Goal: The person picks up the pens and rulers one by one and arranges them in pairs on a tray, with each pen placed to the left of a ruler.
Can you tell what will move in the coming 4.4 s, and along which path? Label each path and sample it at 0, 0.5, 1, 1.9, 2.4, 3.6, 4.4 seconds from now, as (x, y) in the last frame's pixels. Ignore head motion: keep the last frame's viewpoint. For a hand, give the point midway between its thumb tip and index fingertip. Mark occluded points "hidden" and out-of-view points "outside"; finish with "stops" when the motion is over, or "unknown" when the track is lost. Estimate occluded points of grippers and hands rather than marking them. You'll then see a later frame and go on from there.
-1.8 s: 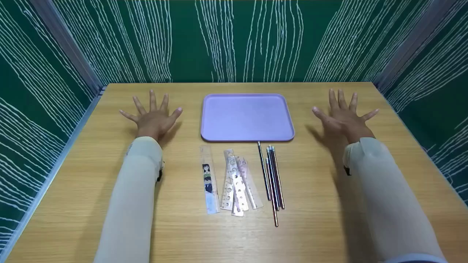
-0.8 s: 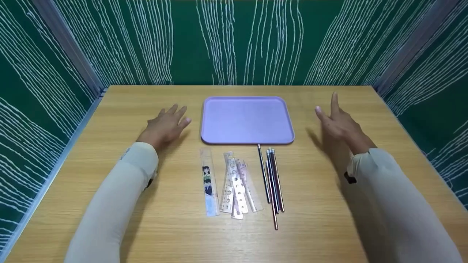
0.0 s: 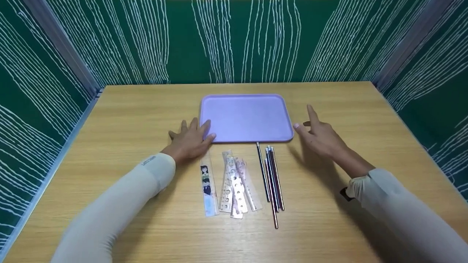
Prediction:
dark blue pencil: (274, 178) (274, 178) (274, 178) (274, 178) (275, 175) (278, 172) (280, 154)
right hand: (312, 111) (294, 132) (284, 151) (282, 166) (281, 171) (284, 166) (286, 149)

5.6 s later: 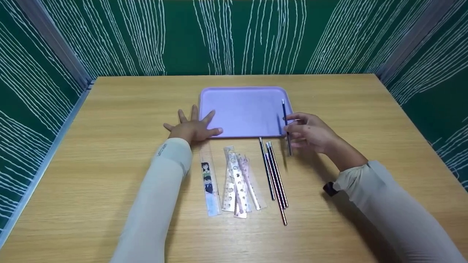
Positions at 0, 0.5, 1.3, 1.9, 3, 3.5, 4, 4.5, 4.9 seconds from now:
dark blue pencil: (287, 128) (283, 123) (266, 118) (250, 115) (233, 111) (230, 110) (226, 112) (222, 114) (223, 115)
right hand: (294, 123) (290, 117) (273, 113) (257, 110) (242, 105) (238, 105) (234, 107) (231, 110) (230, 113)

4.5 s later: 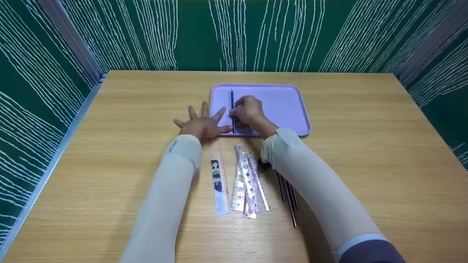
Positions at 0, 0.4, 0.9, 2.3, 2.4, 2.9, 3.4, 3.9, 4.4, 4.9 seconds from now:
right hand: (242, 108) (241, 110) (241, 111) (252, 111) (253, 113) (259, 123) (264, 133) (267, 142) (268, 152) (266, 162)

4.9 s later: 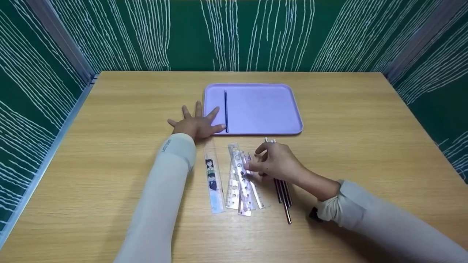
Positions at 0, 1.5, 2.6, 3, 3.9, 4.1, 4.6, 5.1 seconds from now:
clear patterned ruler: (255, 180) (254, 177) (246, 168) (247, 161) (244, 144) (244, 141) (244, 132) (243, 122)
right hand: (260, 160) (258, 167) (256, 162) (257, 153) (255, 137) (255, 134) (253, 125) (253, 116)

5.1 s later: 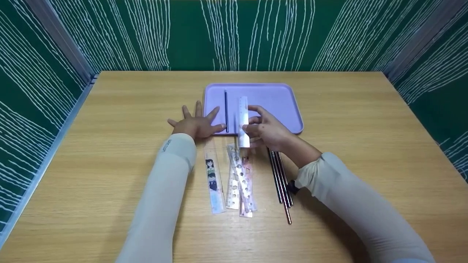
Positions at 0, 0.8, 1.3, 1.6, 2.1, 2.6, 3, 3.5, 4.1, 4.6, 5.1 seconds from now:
clear patterned ruler: (243, 122) (239, 112) (238, 108) (238, 109) (236, 110) (236, 112) stops
right hand: (253, 116) (250, 105) (250, 102) (250, 103) (248, 104) (247, 107) (245, 111) (245, 112) (249, 110) (260, 106) (274, 114)

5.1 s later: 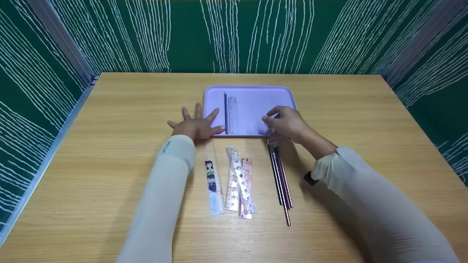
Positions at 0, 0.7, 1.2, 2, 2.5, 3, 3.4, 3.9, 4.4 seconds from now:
red striped pencil: (284, 175) (284, 175) (284, 175) (284, 175) (284, 178) (284, 176) (282, 169) (279, 163) (272, 154)
right hand: (274, 117) (282, 134) (284, 140) (285, 149) (285, 157) (284, 158) (284, 147) (284, 141) (278, 145)

